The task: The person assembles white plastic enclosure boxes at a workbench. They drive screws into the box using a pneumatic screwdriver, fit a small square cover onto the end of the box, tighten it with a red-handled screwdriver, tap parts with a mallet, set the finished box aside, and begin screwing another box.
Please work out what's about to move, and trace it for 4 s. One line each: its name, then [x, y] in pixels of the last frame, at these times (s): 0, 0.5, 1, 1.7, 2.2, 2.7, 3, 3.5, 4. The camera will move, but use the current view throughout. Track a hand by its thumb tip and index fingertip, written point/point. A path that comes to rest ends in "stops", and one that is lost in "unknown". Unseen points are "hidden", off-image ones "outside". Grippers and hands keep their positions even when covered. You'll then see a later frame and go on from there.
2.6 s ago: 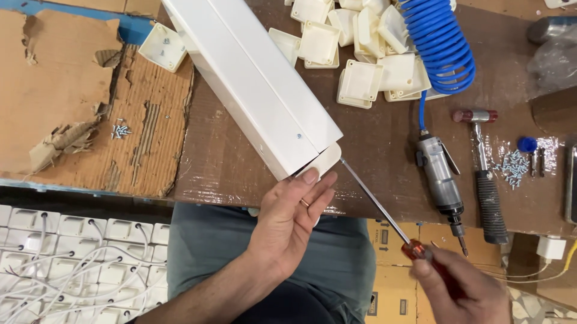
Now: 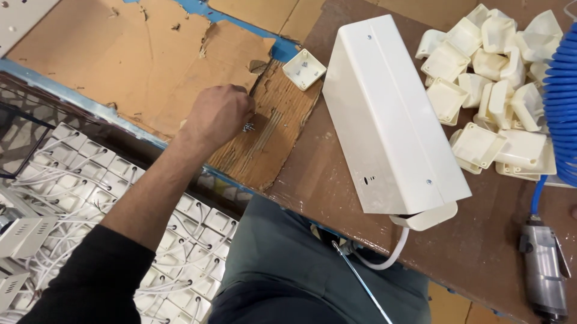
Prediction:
red-handled screwdriver: hidden hidden [384, 310] [383, 303] [386, 298] [391, 296] [400, 291] [394, 301] outside
small silver screw: hidden hidden [319, 186] [336, 212] [339, 209] [340, 210] [341, 211] [347, 219] [397, 230]
left hand: [246, 113]/[245, 115] [273, 125]/[263, 122] [314, 193]/[320, 185] [322, 200]/[328, 188] [327, 198]/[335, 200] [336, 207]/[342, 207] [336, 207]/[340, 210] [345, 213]/[350, 214] [397, 220]/[410, 226]

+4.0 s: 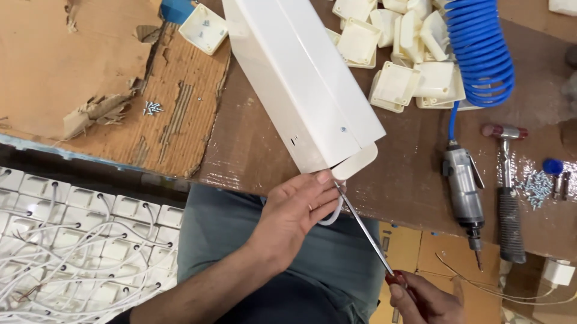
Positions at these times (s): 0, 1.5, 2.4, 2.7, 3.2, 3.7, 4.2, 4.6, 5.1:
white enclosure box with cable: [298, 81] [298, 81] [298, 81] [298, 81] [298, 81] [298, 81] [298, 81] [298, 81] [309, 83]
red-handled screwdriver: [387, 268] [399, 265] [381, 256] [388, 256] [386, 257] [377, 255] [378, 266] [373, 262] [383, 255]
left hand: [325, 176]/[342, 178] [223, 148]/[222, 143] [340, 181]/[350, 178] [334, 178]/[341, 176] [335, 179]/[338, 169] [336, 193]/[353, 197] [336, 197]/[347, 205] [338, 208]/[336, 222] outside
right hand: [396, 286]/[399, 275] [382, 277]/[384, 266] [383, 273]/[395, 260] [386, 269]/[398, 259] [397, 267]/[397, 263] [377, 283]/[388, 260] [402, 277]/[378, 289] [381, 290]/[380, 281] [390, 275]/[402, 255]

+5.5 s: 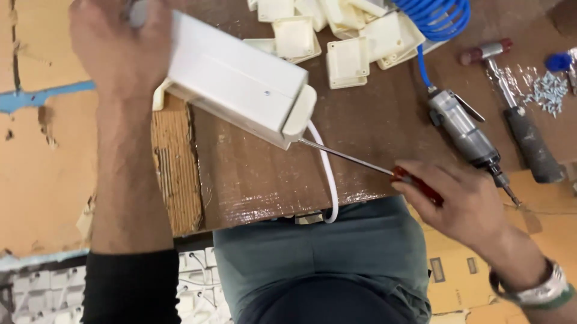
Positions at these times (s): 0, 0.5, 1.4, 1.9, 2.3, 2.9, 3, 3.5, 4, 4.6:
white enclosure box with cable: [225, 76] [214, 74] [168, 62] [171, 58] [172, 64] [175, 62] [174, 69] [170, 62] stops
red-handled screwdriver: [383, 170] [372, 171] [365, 171] [363, 165] [364, 165] [367, 169] [368, 173] [366, 169] [366, 166] [365, 173]
small cream square cover: [299, 112] [289, 112] [279, 105] [280, 104] [280, 106] stops
left hand: [147, 16]/outside [130, 19]/[138, 11] [250, 65]/[243, 52] [252, 64]/[248, 50] [249, 66]/[249, 51] [251, 69]/[247, 48] [247, 68]/[244, 51] [248, 70]/[245, 53] [244, 69]/[243, 50] [243, 69]/[242, 52]
right hand: [396, 188]/[402, 166] [386, 190]/[395, 170] [381, 192]/[380, 186] [381, 183]/[389, 170] [380, 184]/[380, 169] [387, 180]/[387, 170] [389, 174]/[389, 186] [381, 191]/[379, 178] [382, 181]/[385, 176] [385, 176]/[391, 198]

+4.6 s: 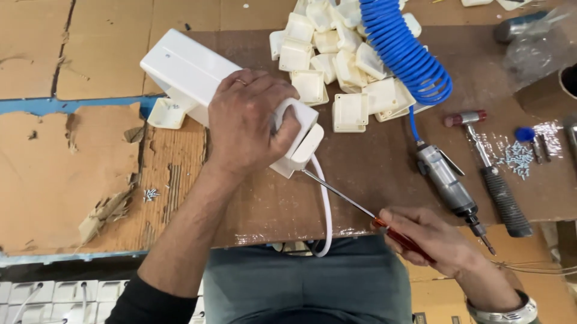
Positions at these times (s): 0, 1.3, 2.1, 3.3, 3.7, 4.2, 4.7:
red-handled screwdriver: [370, 214] [396, 182] [399, 183] [397, 185] [395, 180] [395, 179] [398, 186]
left hand: [289, 111]/[290, 98] [290, 110]/[292, 95] [296, 120]/[293, 99] [290, 121]/[288, 99] stops
right hand: [389, 219]/[392, 241] [406, 200]/[417, 181] [422, 192]/[408, 201] [417, 195]/[412, 193] [413, 199]/[419, 187] [412, 196]/[411, 177] [425, 187]/[418, 202]

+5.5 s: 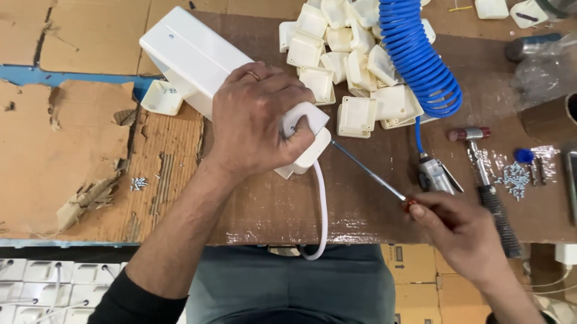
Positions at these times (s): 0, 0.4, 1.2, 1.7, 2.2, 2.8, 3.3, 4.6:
white enclosure box with cable: [228, 86] [226, 88] [246, 81] [245, 80] [243, 81] [242, 84] [238, 83] [236, 91]
red-handled screwdriver: [398, 194] [396, 192] [403, 189] [395, 202] [394, 198] [394, 193] [397, 188] [367, 214]
small cream square cover: [312, 149] [309, 151] [325, 148] [319, 150] [317, 151] [317, 149] [316, 148] [304, 145]
left hand: [305, 120]/[304, 100] [300, 121]/[302, 101] [312, 125]/[318, 100] [306, 126]/[314, 101] [307, 127]/[313, 102] [307, 124]/[312, 101] [305, 123]/[309, 99] [183, 27]/outside
right hand: [417, 216]/[413, 199] [416, 211]/[414, 195] [424, 194]/[419, 204] [412, 208]/[397, 228] [408, 227]/[402, 215] [416, 204]/[411, 215] [414, 204]/[405, 202] [377, 235]/[388, 212]

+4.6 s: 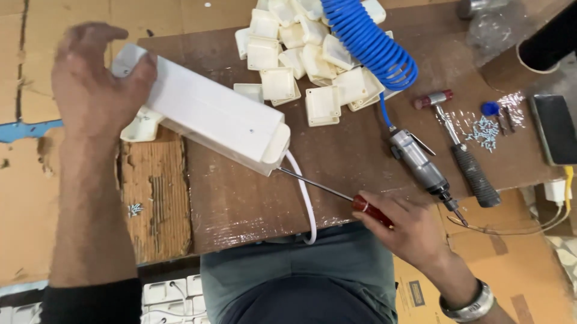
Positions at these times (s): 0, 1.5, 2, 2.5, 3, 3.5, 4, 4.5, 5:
white enclosure box with cable: [200, 108] [208, 110] [209, 111] [204, 109] [201, 107] [198, 109] [314, 190] outside [471, 297]
red-handled screwdriver: [344, 197] [356, 199] [350, 158] stops
small cream square cover: [276, 145] [275, 145] [274, 146] [270, 147] [274, 144] [273, 143] [365, 206] [438, 256] [497, 296]
left hand: [137, 61]/[121, 38] [131, 71]/[136, 44] [131, 68]/[132, 43] [126, 65]/[132, 39] [123, 58]/[118, 38] [103, 66]/[127, 56] [275, 101]/[308, 90] [482, 243]/[468, 247] [323, 255]/[326, 249]
right hand: [359, 215]/[365, 192] [367, 207]/[366, 205] [297, 163]/[306, 146] [273, 139]/[276, 142] [281, 157]/[283, 150] [251, 178]/[278, 150] [396, 302]/[416, 256] outside outside

